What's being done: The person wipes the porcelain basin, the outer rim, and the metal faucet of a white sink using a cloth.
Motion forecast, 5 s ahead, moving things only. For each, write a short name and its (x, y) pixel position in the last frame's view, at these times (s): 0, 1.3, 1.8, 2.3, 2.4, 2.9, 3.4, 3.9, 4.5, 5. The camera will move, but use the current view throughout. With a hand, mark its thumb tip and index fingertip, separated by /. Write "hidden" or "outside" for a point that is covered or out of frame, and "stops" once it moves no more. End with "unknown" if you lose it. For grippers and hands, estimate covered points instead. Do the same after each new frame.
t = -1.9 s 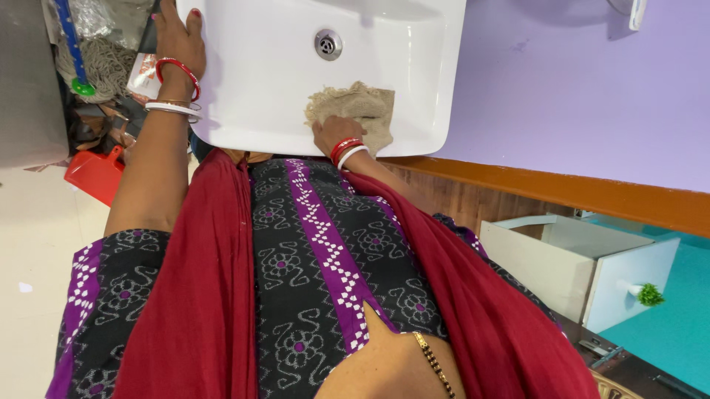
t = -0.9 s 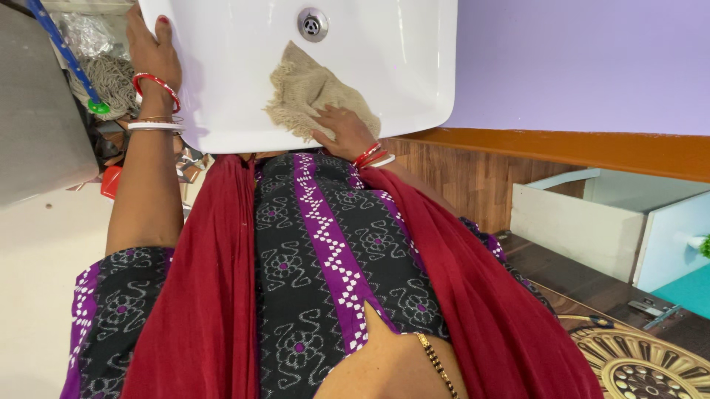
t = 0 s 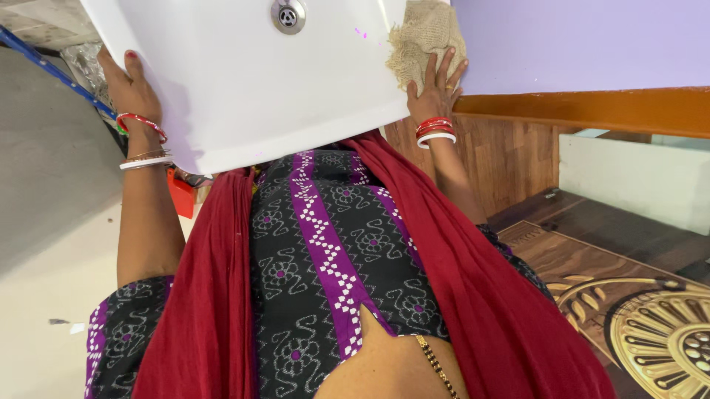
beige frayed cloth: (428, 40) hidden hidden outside outside outside (433, 47) (423, 60) stops
left hand: (128, 53)/(109, 38) (123, 33)/(91, 22) (125, 27)/(109, 19) (125, 39)/(111, 28) (127, 38)/(108, 23) (129, 37)/(112, 31) (141, 46)/(127, 36) (141, 54)/(119, 44) stops

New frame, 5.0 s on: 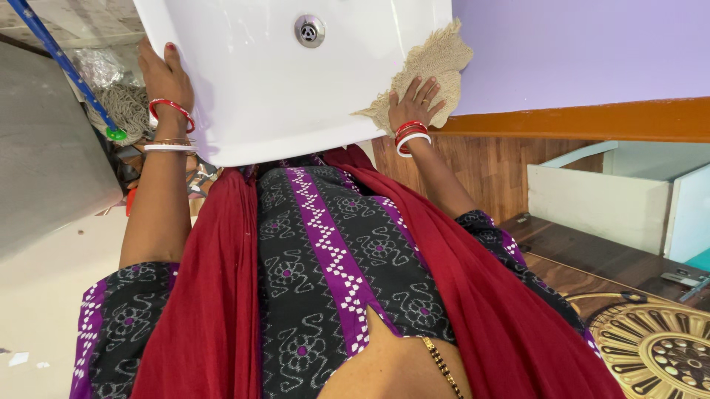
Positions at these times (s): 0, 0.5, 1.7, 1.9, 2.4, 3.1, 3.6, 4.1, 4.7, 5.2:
beige frayed cloth: (424, 78) (415, 83) (281, 83) (256, 77) (234, 56) (234, 27) (273, 9) (349, 12) (387, 60) (377, 85)
left hand: (167, 46)/(148, 34) (169, 49)/(146, 38) (164, 46)/(146, 34) (165, 46)/(139, 35) (155, 44)/(138, 35) (154, 41)/(134, 31) (148, 37)/(131, 31) (153, 45)/(130, 36) (160, 55)/(142, 46) (163, 58)/(144, 48)
right hand: (394, 92)/(422, 77) (378, 96)/(401, 82) (241, 126)/(246, 95) (221, 126)/(221, 96) (204, 107)/(201, 66) (207, 55)/(201, 23) (256, 26)/(248, 2) (324, 25)/outside (361, 70)/(374, 47) (333, 107)/(346, 85)

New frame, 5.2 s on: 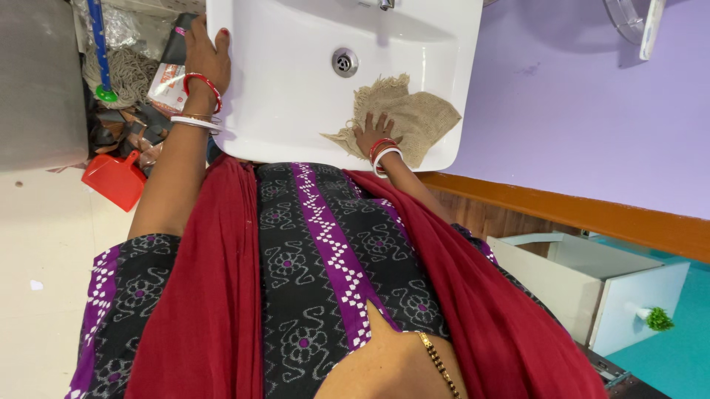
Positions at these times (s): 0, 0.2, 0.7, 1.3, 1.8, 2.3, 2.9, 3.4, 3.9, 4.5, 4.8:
beige frayed cloth: (399, 120) (372, 114) (295, 93) (289, 61) (349, 57) (397, 82) (366, 105) (266, 93) (236, 72) outside outside
left hand: (223, 32)/(206, 17) (223, 32)/(206, 18) (220, 27)/(204, 13) (221, 26)/(201, 11) (222, 24)/(202, 10) (225, 26)/(204, 11) (224, 38)/(202, 20) (192, 115)/(206, 99) (193, 131)/(206, 117) (226, 131)/(199, 108) (214, 120)/(199, 104)
right hand: (355, 127)/(370, 111) (328, 130)/(343, 111) (261, 130)/(261, 102) (260, 88)/(260, 60) (325, 64)/(328, 40) (378, 92)/(385, 71) (329, 130)/(340, 109) (231, 124)/(242, 86) (195, 103)/(195, 55) (188, 2)/outside outside

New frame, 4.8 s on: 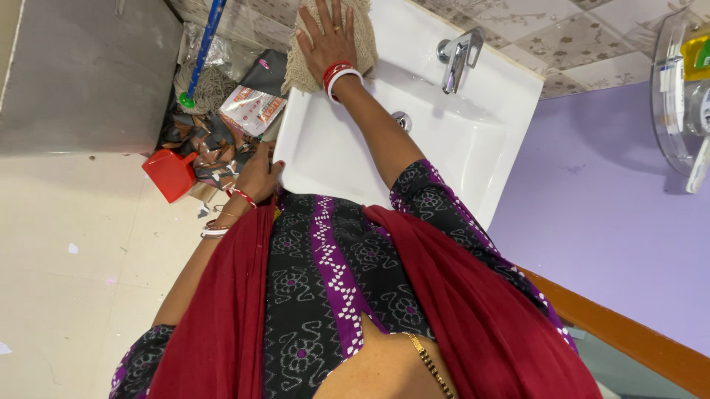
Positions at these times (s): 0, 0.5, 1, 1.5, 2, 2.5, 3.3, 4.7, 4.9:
beige frayed cloth: (331, 42) (369, 34) (403, 48) (418, 65) (465, 100) (524, 112) (501, 89) (540, 111) (538, 131)
right hand: (300, 32)/(303, 6) (350, 16)/outside (390, 36)/(407, 12) (400, 76)/(415, 44) (455, 105)/(462, 80) (520, 122)/(540, 95) (474, 68)/(491, 49) (531, 95)/(549, 75) (545, 111)/(568, 107)

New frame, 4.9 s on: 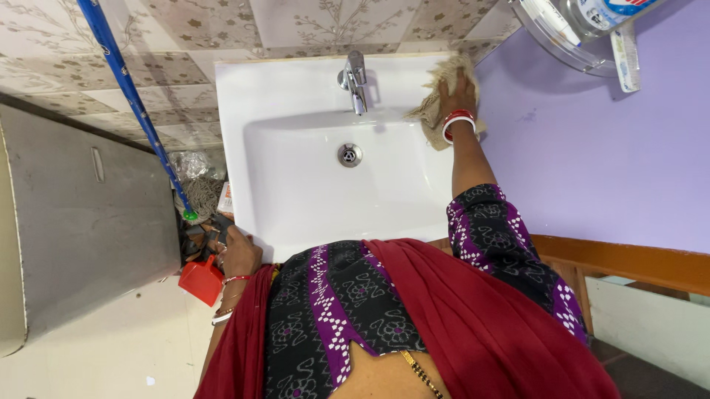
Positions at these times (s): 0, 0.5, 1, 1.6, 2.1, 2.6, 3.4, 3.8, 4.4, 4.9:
beige frayed cloth: (449, 100) (458, 157) (466, 197) (452, 210) (428, 220) (356, 209) (314, 214) (346, 220) (431, 201) (435, 167)
left hand: (250, 240)/(239, 235) (263, 239)/(251, 235) (271, 229)/(253, 227) (262, 226)/(251, 224) (262, 225)/(253, 225) (261, 225)/(251, 225) (251, 222)/(249, 223) (252, 221)/(249, 221) (253, 224)/(248, 223) (256, 225)/(251, 229)
right hand: (442, 81)/(461, 66) (465, 141)/(477, 146) (471, 187)/(488, 181) (441, 220)/(459, 204) (396, 228)/(402, 217) (319, 235)/(324, 216) (296, 262)/(289, 250) (352, 265)/(338, 254) (433, 230)/(426, 218) (426, 193)/(429, 170)

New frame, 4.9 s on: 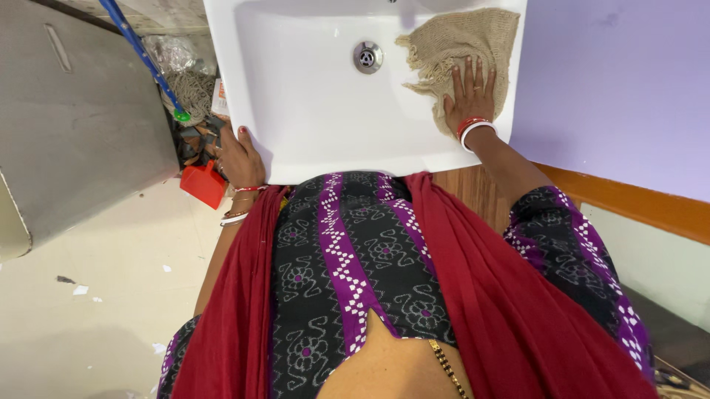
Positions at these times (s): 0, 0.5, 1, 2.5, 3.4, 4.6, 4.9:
beige frayed cloth: (461, 62) (458, 41) (421, 35) (296, 91) (289, 97) (380, 53) (419, 52)
left hand: (242, 127)/(237, 131) (241, 123)/(238, 128) (240, 126)/(225, 117) stops
right hand: (445, 96)/(454, 66) (431, 52)/(449, 32) (379, 36)/(407, 29) (277, 133)/(281, 111) (273, 145)/(268, 127) (362, 76)/(372, 59) (398, 74)/(411, 56)

